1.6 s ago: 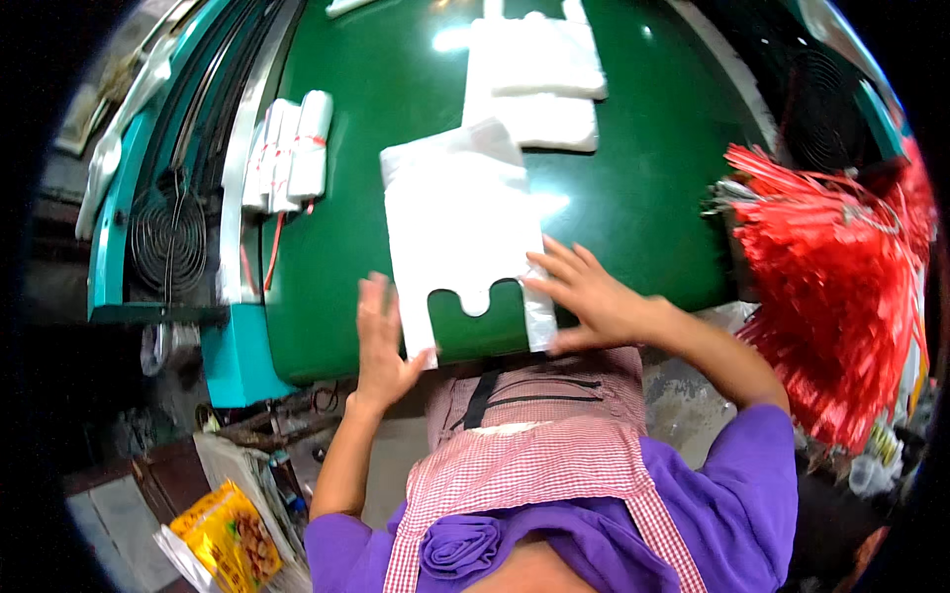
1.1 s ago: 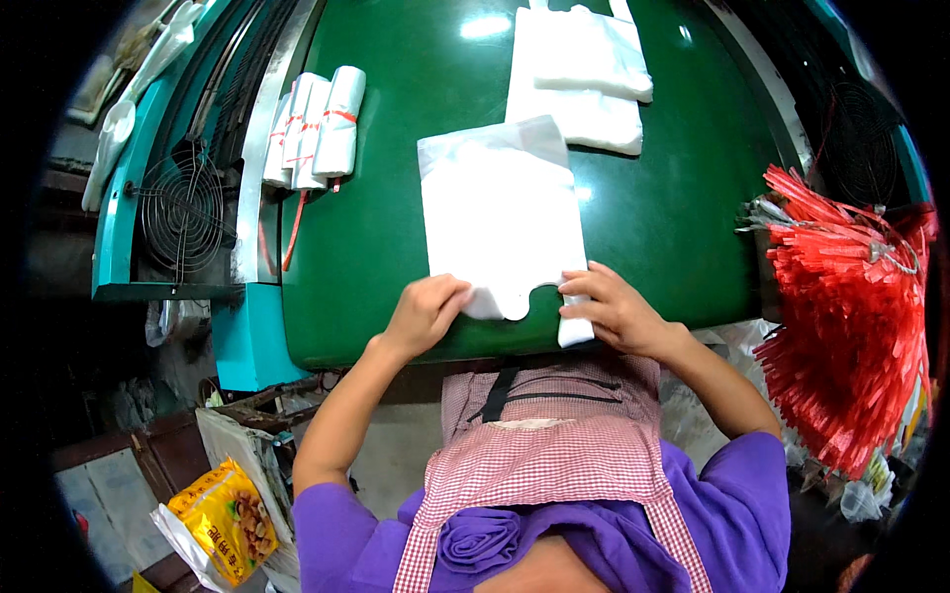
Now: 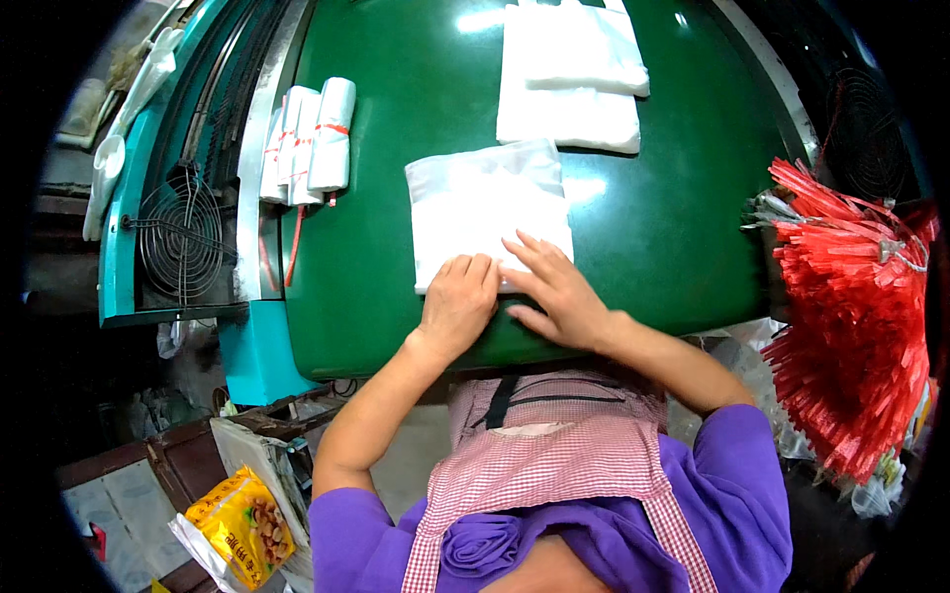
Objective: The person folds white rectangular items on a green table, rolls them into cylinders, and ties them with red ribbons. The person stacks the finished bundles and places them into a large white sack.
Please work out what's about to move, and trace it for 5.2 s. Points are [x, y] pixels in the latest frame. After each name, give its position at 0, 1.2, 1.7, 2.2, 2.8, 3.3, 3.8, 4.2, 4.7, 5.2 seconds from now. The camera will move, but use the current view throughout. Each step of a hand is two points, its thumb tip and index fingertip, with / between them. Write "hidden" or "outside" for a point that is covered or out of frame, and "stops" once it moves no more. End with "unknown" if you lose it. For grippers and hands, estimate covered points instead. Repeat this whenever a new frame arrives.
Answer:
white plastic bag stack: [490, 218] [525, 277] [568, 281] [505, 297] [433, 252] [509, 227] [538, 215] [557, 257] [527, 265] [504, 279]
red ribbon: hidden hidden hidden [751, 164] [560, 258] [611, 251] [648, 250] [600, 189] [471, 227] [449, 254]
red ribbon: hidden hidden hidden hidden [561, 165] [728, 150] [468, 333] stops
left hand: [489, 288]/[492, 267] [492, 322]/[511, 296] [526, 290]/[520, 250] [486, 298]/[487, 280] [410, 249]/[427, 228] [471, 226]/[488, 210] [511, 208]/[512, 195] [514, 253]/[527, 223] [487, 242]/[492, 243] [481, 255]/[480, 263]
right hand: [520, 314]/[508, 266] [539, 329]/[537, 279] [677, 152]/[663, 151] [677, 143]/[658, 153] [591, 264]/[589, 296] [645, 164]/[632, 161] [596, 287]/[602, 281] [531, 234]/[518, 252] [498, 336]/[497, 321] [497, 300]/[500, 297]

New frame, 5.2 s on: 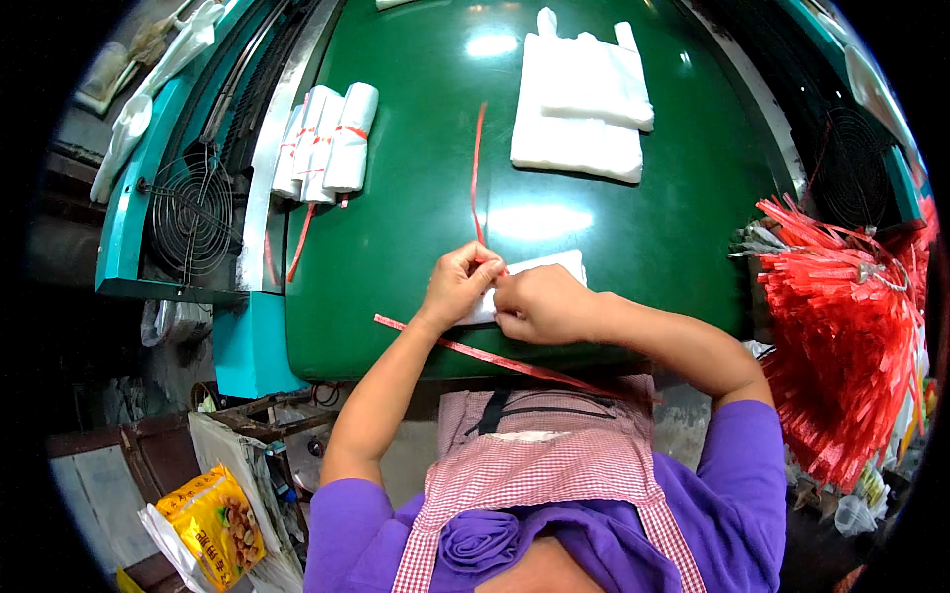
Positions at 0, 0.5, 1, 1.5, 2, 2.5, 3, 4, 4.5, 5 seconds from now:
white plastic bag stack: [527, 279] [499, 293] [446, 223] [367, 150] [372, 133] [393, 128] [433, 120] stops
white plastic bag stack: [574, 141] [574, 141] [574, 141] [583, 149] [603, 208] [492, 106] [525, 224] [521, 191] [516, 180] [507, 260]
red ribbon: [482, 249] [484, 279] [427, 235] [369, 135] [370, 135] [393, 126] [435, 113] stops
left hand: [497, 261]/[494, 269] [469, 255]/[459, 259] [455, 283]/[458, 253] [377, 165]/[376, 145] [377, 173]/[373, 148] [499, 223]/[505, 216] [461, 333]/[480, 317] [531, 235]/[530, 229] [517, 239]/[530, 223] [497, 282]/[517, 265]
right hand: [510, 304]/[512, 302] [501, 302]/[503, 297] [527, 384]/[507, 343] [563, 184]/[558, 151] [610, 243]/[607, 240] [593, 180]/[609, 100] [613, 336]/[596, 306] [542, 279]/[543, 227] [579, 271]/[558, 268] [564, 286]/[539, 268]

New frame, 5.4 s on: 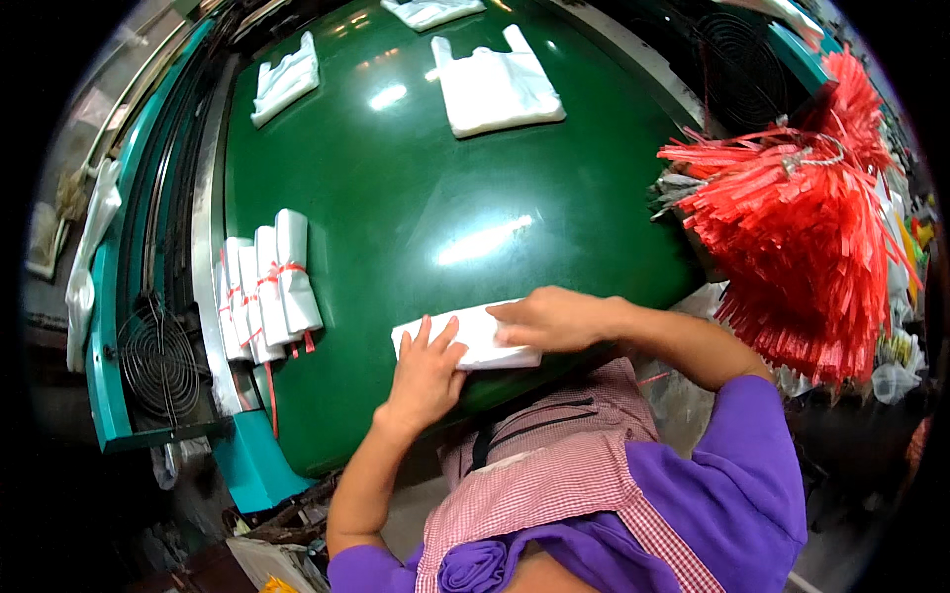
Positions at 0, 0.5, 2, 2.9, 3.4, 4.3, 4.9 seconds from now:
white plastic bag stack: [468, 338] [486, 336] [457, 365] [454, 386] [313, 273] [300, 237] [300, 237]
white plastic bag stack: [497, 92] [497, 92] [497, 92] [497, 92] [497, 92] [505, 208] [458, 285]
red ribbon: hidden hidden [421, 341] [424, 371] [323, 273] [309, 226] [309, 226]
left hand: [460, 375]/[461, 349] [457, 333]/[453, 311] [437, 361]/[435, 342] [385, 345]/[377, 351] [320, 330]/[310, 315] [463, 337]/[413, 279] [410, 405]/[404, 375]
right hand: [511, 345]/[496, 324] [503, 271]/[504, 264] [461, 366]/[449, 365] [464, 421]/[445, 406] [366, 289]/[348, 270] [508, 179]/[496, 147] [570, 385]/[539, 355]

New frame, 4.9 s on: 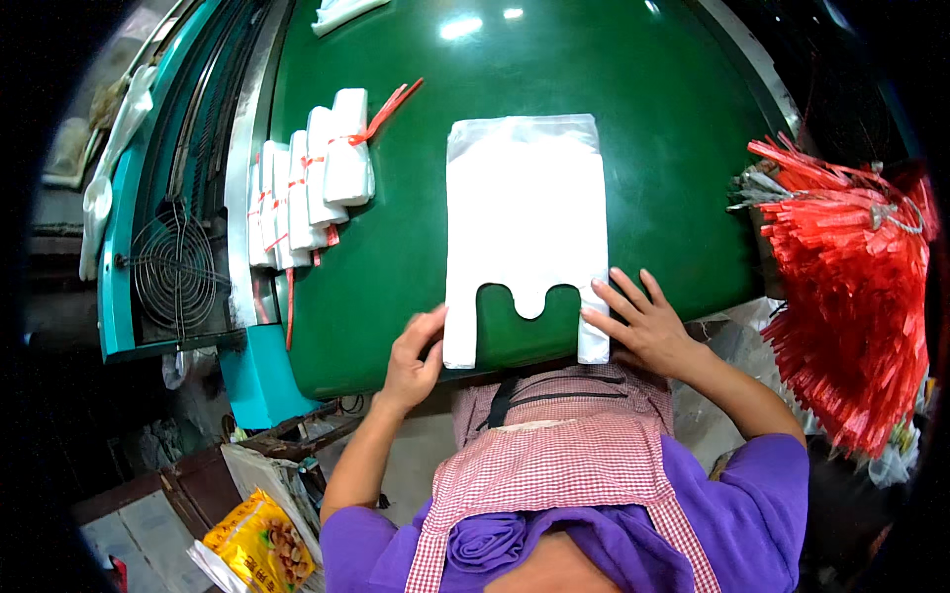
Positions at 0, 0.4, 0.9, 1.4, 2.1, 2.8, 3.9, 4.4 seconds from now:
white plastic bag stack: [525, 219] [516, 205] [522, 202] [518, 198] [514, 273] [539, 264] [515, 330] [416, 255]
red ribbon: hidden hidden hidden hidden hidden hidden [623, 219] [519, 233]
red ribbon: hidden hidden hidden hidden hidden hidden [674, 183] [543, 153]
left hand: [443, 338]/[444, 303] [509, 267]/[512, 257] [519, 285]/[537, 268] [509, 268]/[515, 243] [492, 301]/[504, 286] [508, 290]/[509, 266] [503, 332]/[515, 312] [398, 263]/[408, 239]
right hand: [613, 355]/[591, 315] [586, 293]/[575, 277] [555, 241]/[547, 203] [546, 295]/[536, 246] [566, 290]/[532, 282] [573, 285]/[577, 258] [535, 394]/[517, 385] [663, 101]/[640, 109]

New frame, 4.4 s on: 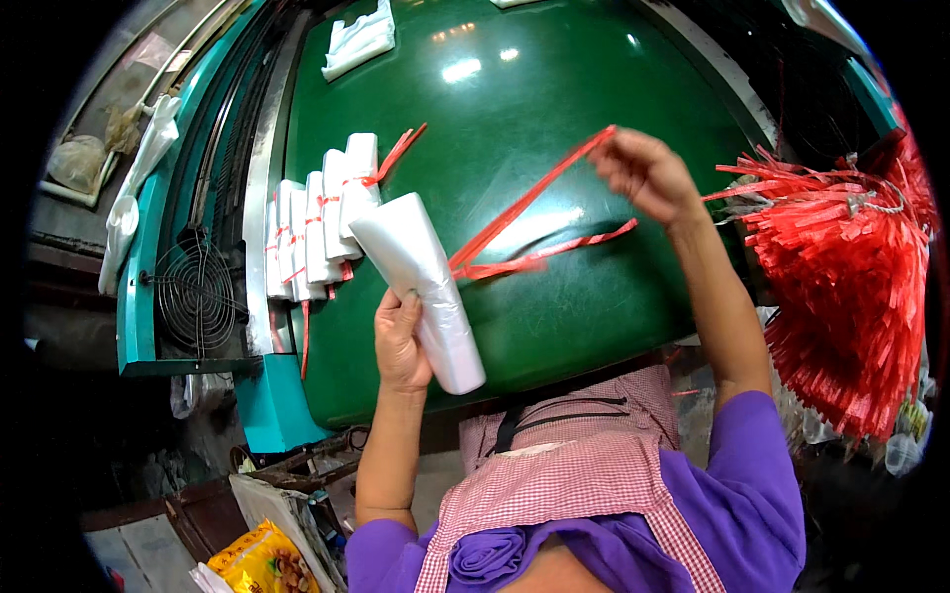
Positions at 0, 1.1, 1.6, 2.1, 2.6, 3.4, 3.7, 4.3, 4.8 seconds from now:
white plastic bag stack: [423, 289] [487, 279] [502, 320] [486, 341] [462, 291] [373, 192] [374, 192] [382, 223] [382, 223]
white plastic bag stack: [359, 43] [359, 43] [359, 43] [359, 43] [359, 43] [376, 63] [407, 58] [547, 165] [530, 167]
white plastic bag stack: hidden hidden hidden hidden hidden [331, 57] [346, 55] [479, 146] [481, 146]
red ribbon: [512, 265] [464, 267] [466, 305] [509, 361] [447, 263] [376, 199] stops
red ribbon: [534, 193] [617, 140] stops
left hand: [408, 295]/[415, 274] [481, 280]/[485, 261] [472, 306]/[476, 301] [488, 359]/[480, 358] [385, 283]/[378, 272] [367, 231]/[364, 218] [367, 231]/[365, 218] [239, 399]/[226, 393] [211, 369]/[213, 362]
right hand: [632, 135]/[612, 145] [534, 323]/[544, 316] [497, 337]/[488, 327] [484, 331]/[470, 329] [474, 301]/[444, 257] [340, 102]/[341, 91] [367, 90]/[376, 79] [535, 250]/[531, 228] [514, 237]/[511, 218]

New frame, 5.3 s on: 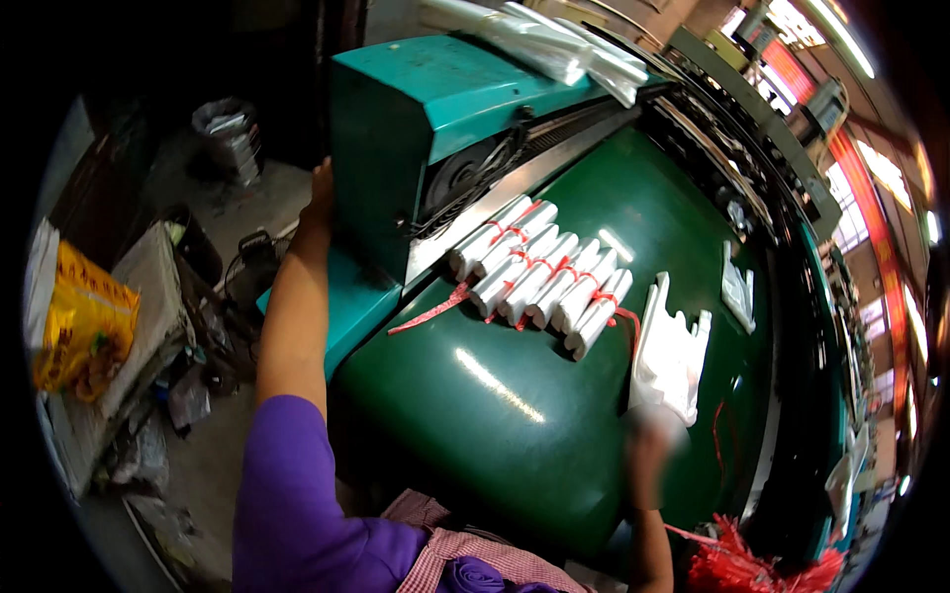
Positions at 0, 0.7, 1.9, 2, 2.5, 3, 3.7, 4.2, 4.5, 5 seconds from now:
white plastic bag stack: [663, 393] [679, 405] [674, 412] [675, 413] [677, 412] [674, 415] [676, 404] [718, 340] [673, 433] [709, 392]
left hand: [365, 178]/[366, 167] [369, 148]/[312, 147] [355, 146]/[295, 142] [356, 145]/[293, 141] [360, 146]/[297, 142] [362, 148]/[300, 141] [330, 147]/[346, 143] [336, 133]/[339, 124] [490, 324]/[470, 268] [649, 433]/[643, 435]
right hand: [641, 447]/[650, 434] [639, 453]/[647, 440] [638, 454]/[644, 443] [640, 455]/[648, 442] [640, 454]/[650, 442] [639, 455]/[647, 442] [651, 430]/[662, 418] [694, 368]/[700, 367] [652, 485]/[655, 472] [714, 436]/[748, 409]

